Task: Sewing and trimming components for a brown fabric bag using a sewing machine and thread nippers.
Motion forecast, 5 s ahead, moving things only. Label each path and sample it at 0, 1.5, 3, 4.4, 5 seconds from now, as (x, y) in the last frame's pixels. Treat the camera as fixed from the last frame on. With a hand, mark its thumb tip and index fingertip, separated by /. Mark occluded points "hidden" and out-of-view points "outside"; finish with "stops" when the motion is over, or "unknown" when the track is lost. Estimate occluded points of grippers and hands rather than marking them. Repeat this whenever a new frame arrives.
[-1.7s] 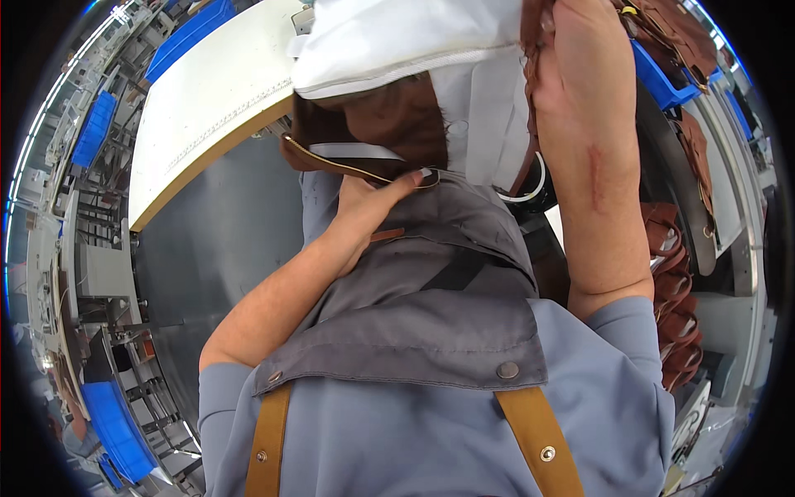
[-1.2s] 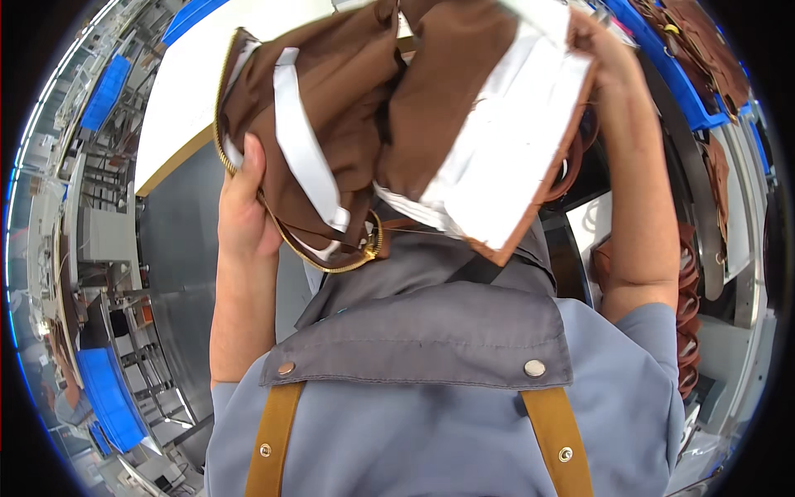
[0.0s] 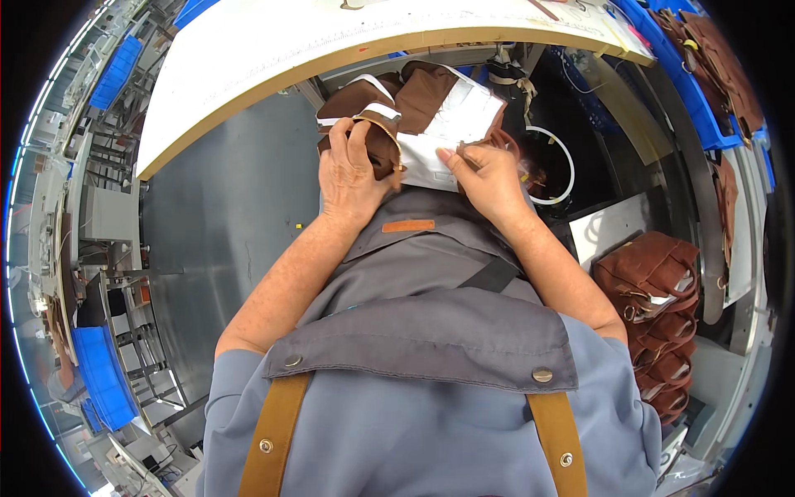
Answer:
brown and white inside-out bag body: (450, 122) (422, 141) (434, 67) (470, 90) (476, 82)
brown fabric lining with zipper: (360, 118) (321, 152) (366, 171) (406, 160) (420, 148)
thread nippers: (470, 159) (515, 182) hidden (471, 75) (476, 69)
left hand: (396, 172)/(367, 121) (365, 223)/(355, 201) (404, 81)/(410, 54) (444, 73)/(436, 70) (455, 69)/(448, 68)
right hand: (441, 157)/(456, 166) (507, 167)/(508, 211) (423, 81)/(423, 34) (491, 94)/(489, 65) (495, 88)/(493, 62)

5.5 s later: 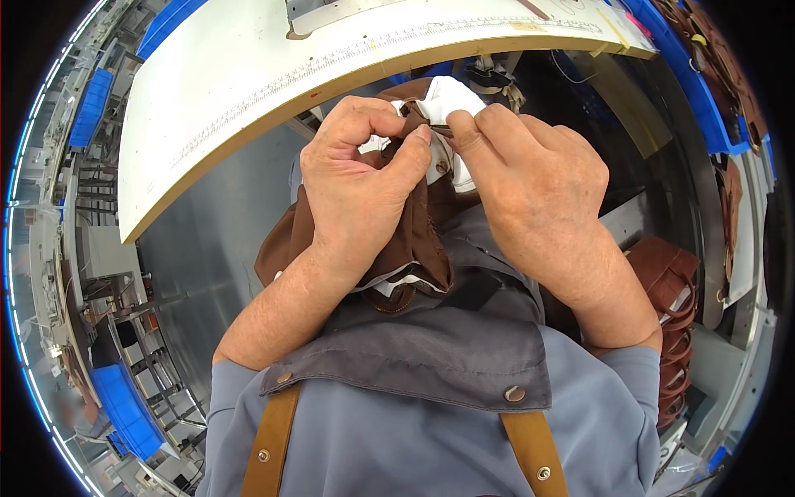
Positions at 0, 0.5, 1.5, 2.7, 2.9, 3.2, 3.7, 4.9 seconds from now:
brown and white inside-out bag body: (447, 137) (448, 154) (449, 150) (448, 164) (445, 160) (436, 144) (372, 161) (444, 166)
brown fabric lining with zipper: (391, 242) (390, 241) (393, 239) (391, 240) (378, 237) (370, 254) (315, 232) (380, 256)
thread nippers: (442, 130) (483, 146) (454, 134) (478, 154) (496, 139) (485, 140) hidden (438, 155)
left hand: (422, 137)/(408, 133) (422, 135)/(418, 133) (424, 138)/(424, 132) (417, 149)/(414, 137) (391, 148)/(385, 141) (413, 153)/(398, 137) (437, 145)/(427, 132) (416, 164)/(415, 155)
right hand: (479, 155)/(466, 122) (451, 151)/(454, 122) (475, 154)/(479, 126) (453, 149)/(454, 130) (454, 145)/(457, 134) (445, 147)/(447, 134) (464, 125)/(484, 139) (474, 183)/(459, 140)

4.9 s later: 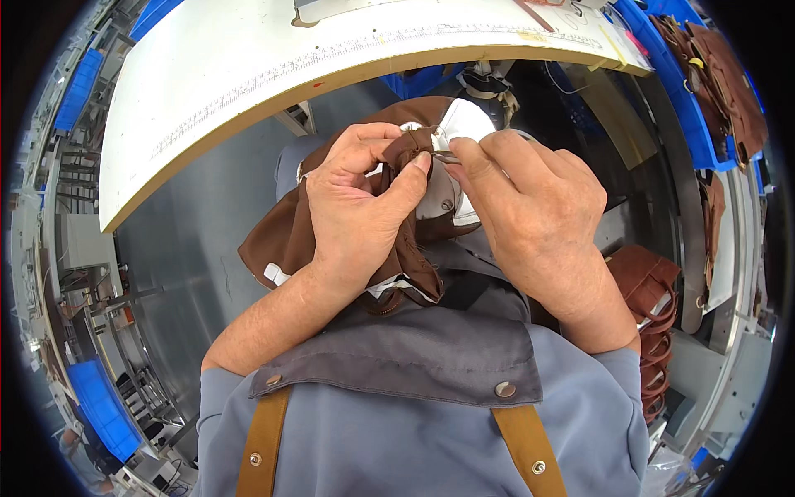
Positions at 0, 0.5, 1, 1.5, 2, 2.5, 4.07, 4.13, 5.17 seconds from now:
brown and white inside-out bag body: (450, 168) (448, 169) (435, 174) (414, 209) (418, 218) (429, 205) (413, 158) (412, 161) (389, 165)
brown fabric lining with zipper: (379, 255) (382, 254) (372, 252) (275, 268) (293, 265) (311, 268) (304, 205) (303, 207) (293, 226)
thread nippers: (446, 157) (441, 155) (472, 167) (542, 215) (555, 243) (548, 180) (469, 248) (462, 255) (405, 236)
left hand: (422, 164)/(421, 155) (419, 165)/(416, 158) (395, 155)/(387, 128) (241, 261)/(252, 246) (317, 198)/(299, 193) (326, 166)/(317, 154) (406, 225)/(402, 220) (404, 224)/(400, 221) (371, 227)/(368, 218)
right hand: (479, 186)/(469, 143) (475, 182)/(469, 144) (455, 162)/(452, 147) (499, 218)/(507, 212) (516, 251)/(522, 242) (487, 172)/(467, 143) (433, 215)/(432, 202) (434, 218)/(430, 206) (402, 252)/(404, 221)

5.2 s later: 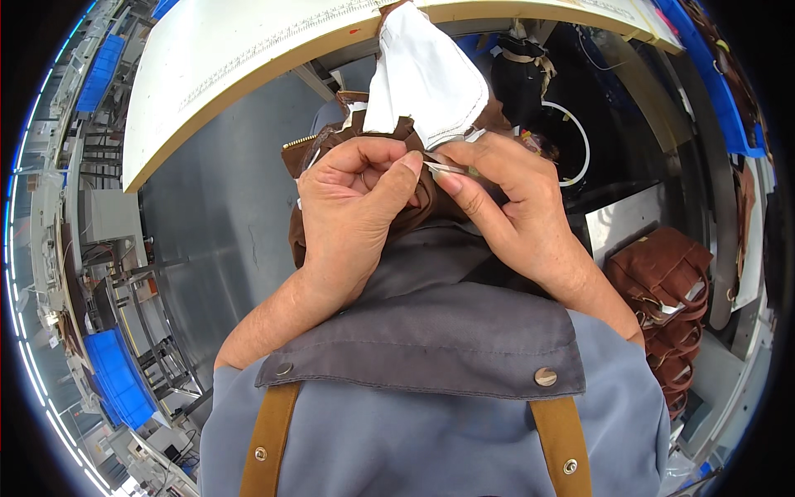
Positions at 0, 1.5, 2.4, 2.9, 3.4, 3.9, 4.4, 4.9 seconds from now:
brown and white inside-out bag body: (431, 93) (430, 91) (438, 95) (439, 90) (441, 91) (441, 89) (445, 97) (448, 94)
brown fabric lining with zipper: (325, 155) (327, 148) (336, 147) (336, 144) (337, 141) (339, 138) stops
thread nippers: (447, 169) (472, 165) (479, 139) (445, 146) (442, 147) (442, 145) (501, 147) (498, 154)
left hand: (411, 156)/(408, 149) (411, 158)/(409, 150) (422, 152)/(417, 146) (425, 152)/(420, 150) (428, 154)/(420, 154) (422, 156)/(415, 154) (409, 149)/(402, 148) (427, 152)/(415, 137)
right hand: (443, 185)/(446, 154) (458, 153)/(448, 132) (471, 153)/(475, 127) (477, 165)/(467, 130) (478, 160)/(464, 131) (474, 160)/(466, 125) (468, 144)/(462, 125) (472, 150)/(468, 130)

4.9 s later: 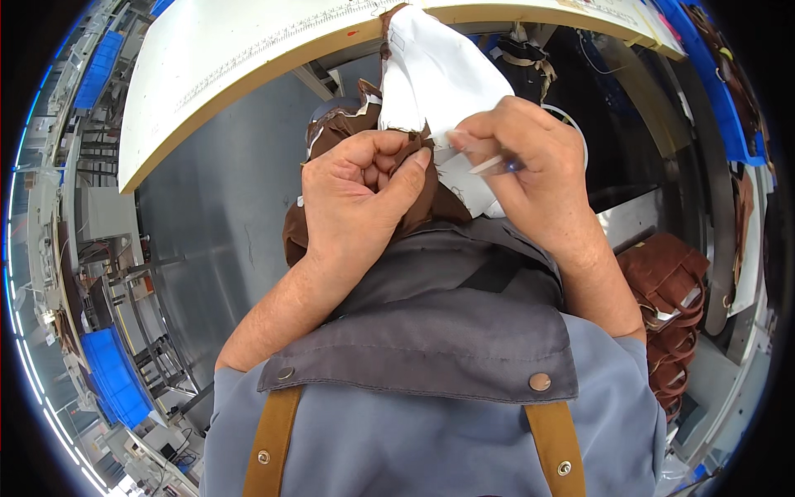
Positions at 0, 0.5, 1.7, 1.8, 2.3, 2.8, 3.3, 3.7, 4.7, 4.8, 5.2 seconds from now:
brown and white inside-out bag body: (445, 102) (441, 100) (438, 101) (437, 104) (431, 113) (436, 132) (68, 87) (189, 39) (202, 40) (203, 36) (211, 19)
brown fabric lining with zipper: (338, 143) (337, 145) (361, 149) (353, 162) (224, 216) (232, 343) (90, 253) (102, 163) (198, 177) (204, 171) (182, 175)
thread nippers: (494, 163) (438, 152) (461, 147) (478, 141) (493, 172) hidden outside outside outside outside outside
left hand: (423, 160)/(411, 145) (417, 161)/(409, 156) (376, 151)/(366, 137) (341, 150)/(329, 132) (124, 233)/(130, 225) (341, 335)/(310, 197) unknown
right hand: (469, 159)/(464, 139) (467, 170)/(462, 139) (470, 170)/(466, 110) (465, 166)/(467, 77) (517, 124)/(480, 109) unknown

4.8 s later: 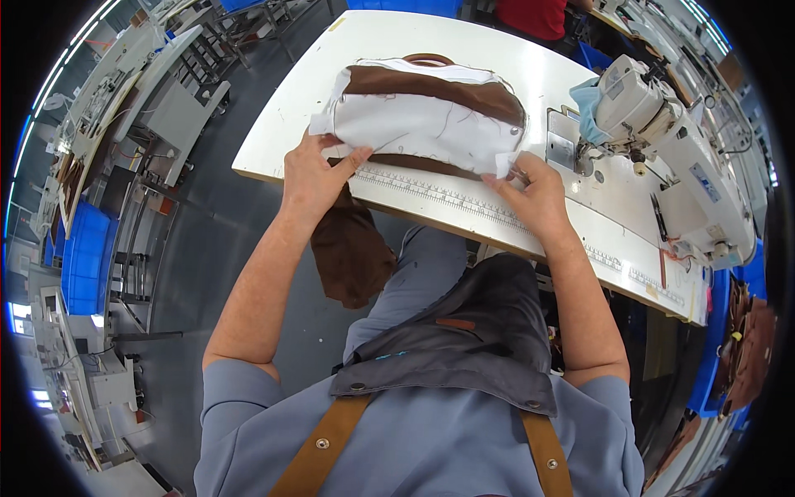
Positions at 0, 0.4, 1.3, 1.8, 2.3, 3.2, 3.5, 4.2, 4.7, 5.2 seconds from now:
brown and white inside-out bag body: (425, 118) (443, 111) (444, 131) (462, 134) (445, 124) (429, 114) stops
brown fabric lining with zipper: (350, 248) (333, 240) (267, 237) (344, 214) (353, 217) (338, 245) (361, 292) (436, 324) (450, 299) (484, 294)
thread nippers: (517, 178) (523, 170) (544, 142) (535, 174) (528, 178) (553, 179) (615, 223) (637, 244) stops
left hand: (371, 151)/(337, 132) (381, 133)/(366, 136) (380, 158)/(377, 110) (445, 117)/(444, 102) (419, 112)/(416, 83) (340, 147)/(323, 149) (339, 169)/(357, 195) (169, 355)/(289, 248) (339, 169)/(384, 154) (443, 303)/(413, 250)
right hand: (490, 182)/(512, 179) (525, 154)/(538, 159) (495, 146)/(515, 97) (495, 181)/(522, 129) (494, 172)/(512, 180) (532, 173)/(538, 177) (599, 216)/(609, 210) (474, 307)/(485, 231) (530, 273)/(513, 239) (534, 329)/(529, 294)

